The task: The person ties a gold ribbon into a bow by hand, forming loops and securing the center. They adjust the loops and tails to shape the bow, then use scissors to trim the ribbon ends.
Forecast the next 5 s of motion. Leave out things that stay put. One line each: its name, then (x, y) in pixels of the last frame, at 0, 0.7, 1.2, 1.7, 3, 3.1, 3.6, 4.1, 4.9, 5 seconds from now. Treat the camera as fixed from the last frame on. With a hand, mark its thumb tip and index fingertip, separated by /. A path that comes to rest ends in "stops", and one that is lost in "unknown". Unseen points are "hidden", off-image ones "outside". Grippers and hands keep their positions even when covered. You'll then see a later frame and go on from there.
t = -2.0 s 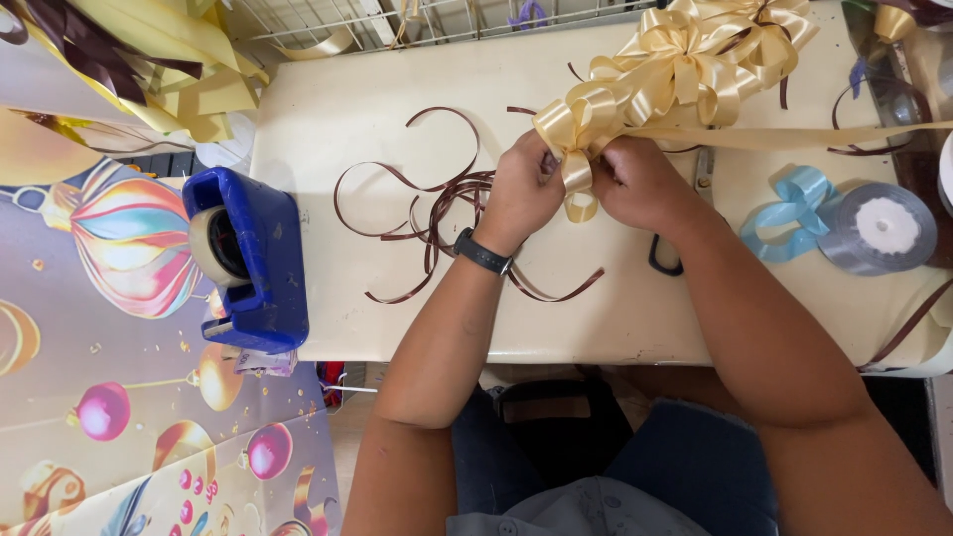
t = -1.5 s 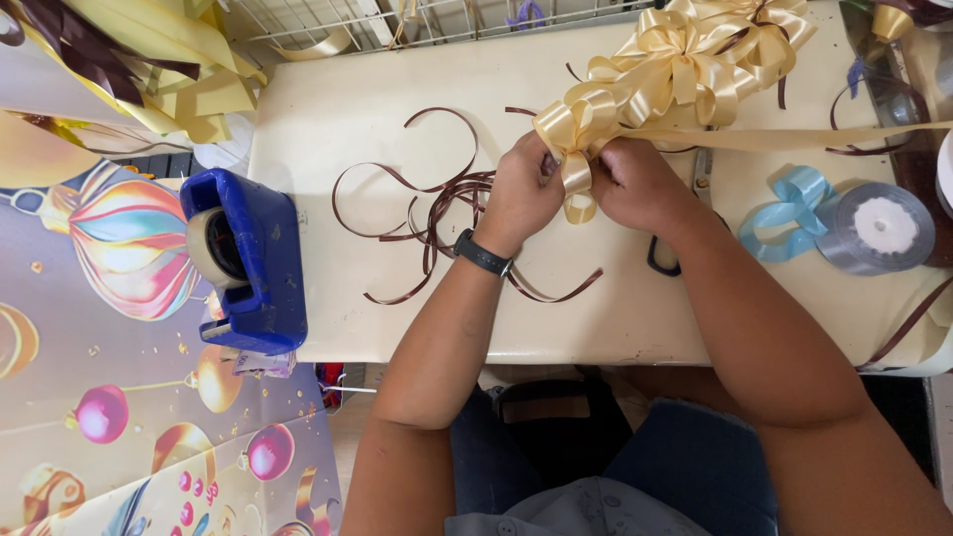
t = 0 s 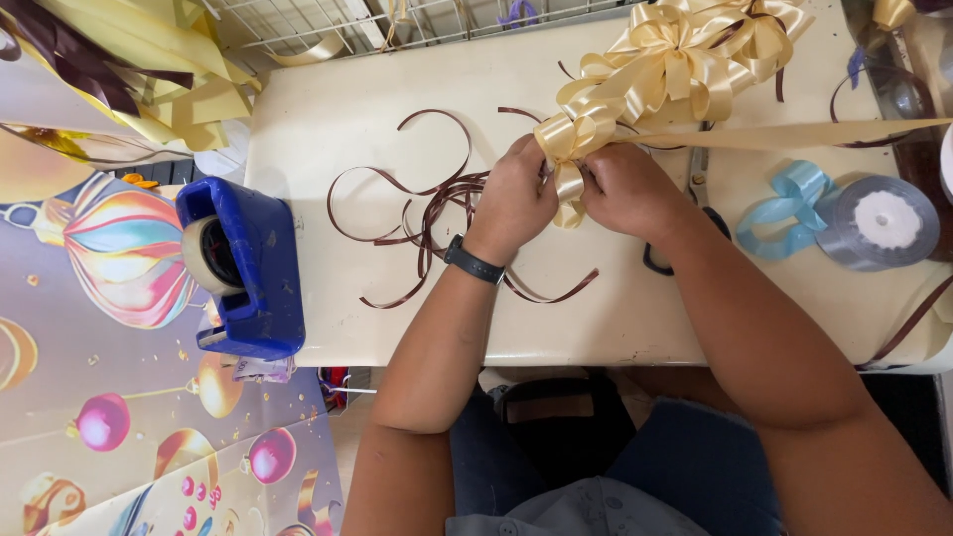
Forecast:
left hand: (556, 168)/(552, 170) (554, 173)/(559, 161) (544, 156)/(545, 151) (541, 154)/(537, 163) (563, 160)/(558, 161) stops
right hand: (579, 170)/(595, 188) (582, 183)/(594, 187) (578, 153)/(596, 180) (583, 151)/(588, 156) (584, 168)/(578, 157) stops

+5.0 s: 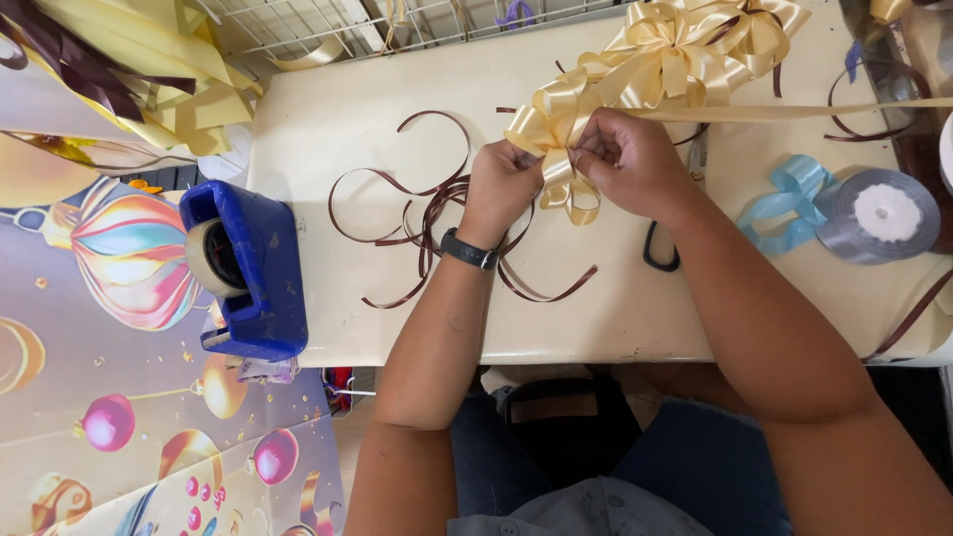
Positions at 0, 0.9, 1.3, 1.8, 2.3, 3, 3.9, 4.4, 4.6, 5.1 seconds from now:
gold ribbon bow: (557, 146) (554, 146) (556, 147) (559, 152) (551, 150) (551, 148) (537, 140) (563, 147) stops
thin brown ribbon strip: (689, 138) (689, 138) (689, 138) hidden hidden hidden hidden hidden hidden (644, 141)
left hand: (564, 156)/(559, 165) (566, 156)/(560, 164) (563, 158)/(557, 165) (556, 169)/(552, 180) (550, 159)/(546, 173) (557, 163)/(552, 170) (552, 148)/(549, 154) (567, 157)/(564, 148) stops
right hand: (579, 159)/(577, 154) (578, 160)/(574, 157) (577, 160)/(575, 155) (583, 164)/(581, 160) (575, 152)/(577, 155) (575, 157)/(572, 154) (593, 117)/(588, 111) (589, 172)/(599, 155) (596, 167)/(608, 143) (643, 169)/(658, 145)

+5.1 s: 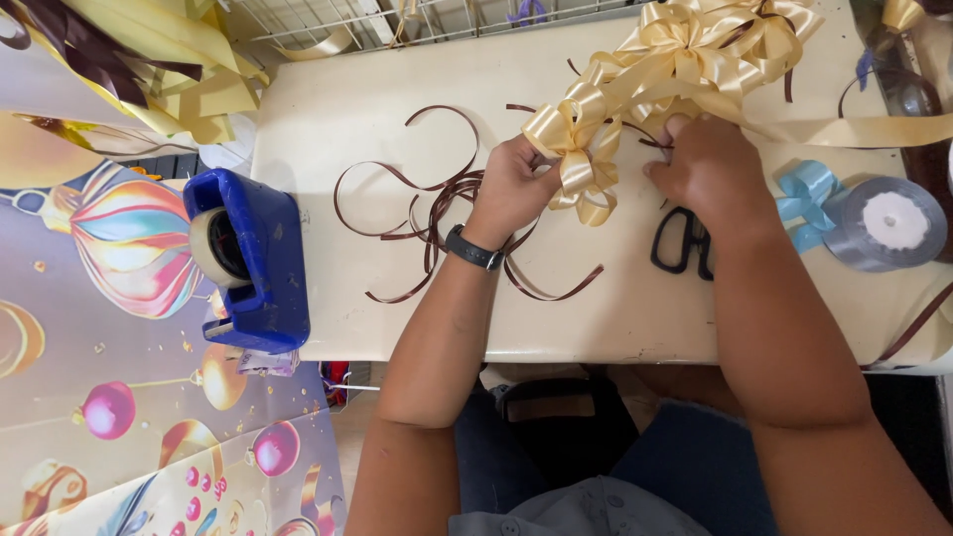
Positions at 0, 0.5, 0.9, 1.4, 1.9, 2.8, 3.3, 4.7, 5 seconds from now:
thin brown ribbon strip: (655, 143) (640, 157) (632, 161) (616, 171) (611, 178) (609, 183) (611, 167) (608, 213) (608, 213)
black-handled scissors: (689, 228) (685, 236) (682, 244) (687, 242) (710, 228) stops
left hand: (578, 159)/(578, 146) (577, 158)/(574, 151) (578, 162)/(572, 160) (582, 167)/(572, 173) (588, 173)/(574, 178) (581, 167)/(570, 173) (575, 160)/(564, 164) (562, 157)/(559, 154) (564, 159)/(555, 165)
right hand: (653, 171)/(668, 148) (641, 183)/(649, 154) (637, 182)/(637, 155) (618, 188)/(619, 161) (597, 190)/(613, 189) (597, 193)/(627, 195) (596, 169)/(616, 172) (590, 141)/(590, 144) (596, 158)/(586, 154)

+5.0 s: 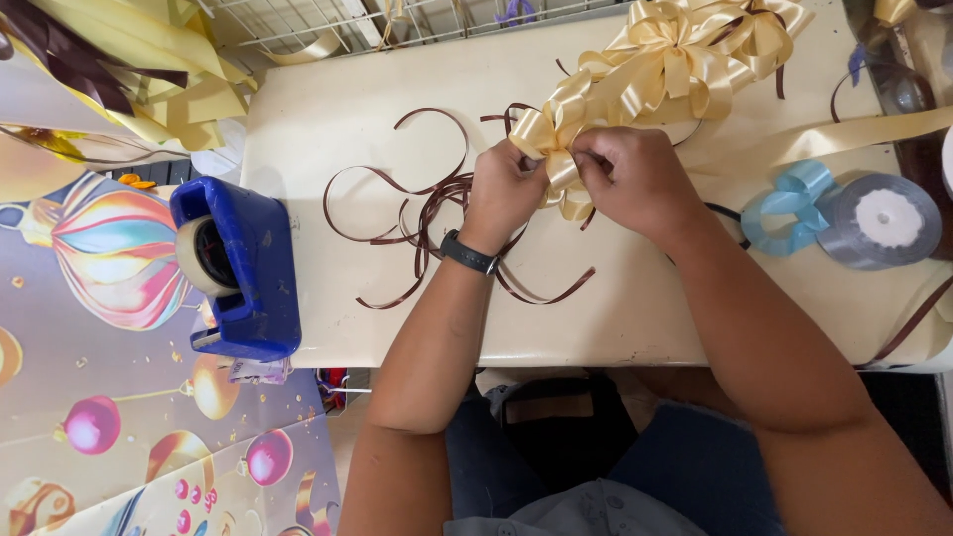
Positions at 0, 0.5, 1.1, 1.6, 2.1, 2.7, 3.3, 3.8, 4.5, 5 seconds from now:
gold ribbon bow: (558, 146) (560, 148) (562, 147) (556, 150) (560, 155) (537, 128) (530, 119) (590, 148) (535, 127) (519, 117)
thin brown ribbon strip: (588, 217) (588, 217) (588, 217) (588, 217) (588, 217) (611, 177) (592, 189) (570, 182) (581, 164) (601, 112)
black-handled scissors: (712, 223) (712, 223) (712, 223) (712, 223) (712, 223) (712, 223) (725, 227) (708, 191) (704, 223) (699, 216)
light blue ribbon bow: (788, 208) (788, 208) (788, 208) (788, 208) (788, 208) (788, 208) (788, 208) (786, 203) (774, 217) (776, 223)
left hand: (551, 160)/(543, 166) (554, 162)/(545, 171) (554, 168)/(542, 184) (547, 163)/(541, 179) (562, 178)/(560, 171) (549, 135)/(543, 143) (539, 136)/(534, 142) (578, 189)/(573, 184) (532, 145)/(531, 143) (531, 130)/(532, 129)
right hand: (582, 158)/(572, 155) (585, 161)/(580, 159) (585, 174)/(580, 165) (583, 167)/(575, 162) (581, 171)/(593, 163) (613, 208)/(635, 191) (611, 199)/(610, 186) (596, 200)/(610, 197) (584, 187)/(598, 175) (655, 107)/(625, 90)

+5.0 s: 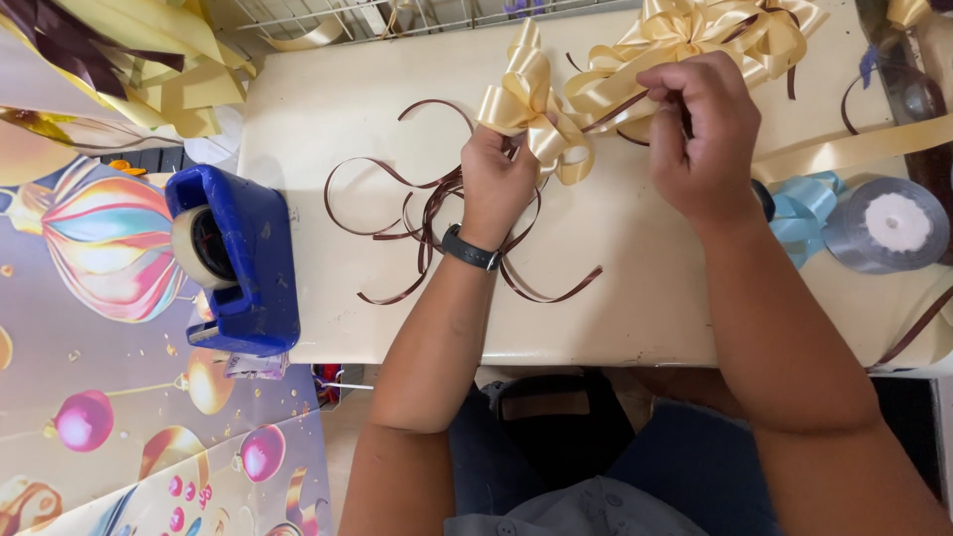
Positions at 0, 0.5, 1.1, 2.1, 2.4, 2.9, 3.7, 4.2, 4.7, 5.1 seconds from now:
gold ribbon bow: (533, 109) (549, 115) (573, 124) (544, 123) (541, 122) (536, 121) (539, 119) (543, 119) stops
thin brown ribbon strip: (633, 103) (689, 76) (636, 134) (629, 136) (625, 143) (621, 161) (593, 168) hidden hidden hidden
left hand: (546, 122)/(546, 121) (561, 129)/(547, 149) (571, 183)/(576, 161) (574, 138)/(582, 120) (564, 133)/(567, 122) (555, 120)/(552, 103) (560, 121)/(545, 102) (565, 128)/(553, 105) (577, 137)/(566, 120) (584, 143)/(577, 127)
right hand: (676, 102)/(647, 83) (757, 86)/(734, 62) (614, 124)/(603, 110) (606, 128)/(601, 104) (605, 134)/(595, 113) (615, 115)/(607, 106) (577, 173)/(577, 165) (577, 143)/(566, 148) (578, 152)/(581, 170) (561, 190)/(579, 197)

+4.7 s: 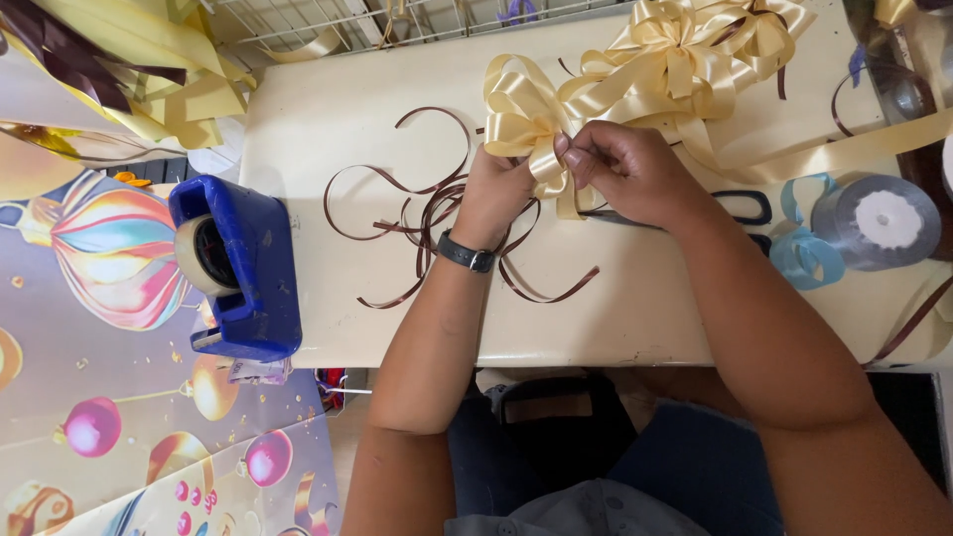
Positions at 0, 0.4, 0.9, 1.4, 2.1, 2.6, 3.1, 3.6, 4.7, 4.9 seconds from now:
gold ribbon bow: (536, 125) (539, 128) (555, 136) (553, 134) (555, 130) (562, 132) (566, 131) (564, 132) (568, 139) (569, 138)
left hand: (568, 140)/(557, 124) (575, 147)/(568, 131) (575, 171)/(573, 153) (574, 173)/(575, 156) (570, 170)/(568, 166) (578, 170)/(568, 179) (573, 173)/(563, 181) (572, 172)/(562, 181) (561, 175)/(568, 176) (560, 177)/(560, 180)
right hand: (569, 155)/(573, 173) (554, 193)/(573, 200) (544, 214)/(556, 215) (553, 242)/(569, 225) (563, 233)/(573, 221) (561, 235)/(566, 227) (559, 240)/(563, 230) (558, 239)/(564, 230) (554, 232)/(567, 230) (554, 228)/(570, 230)

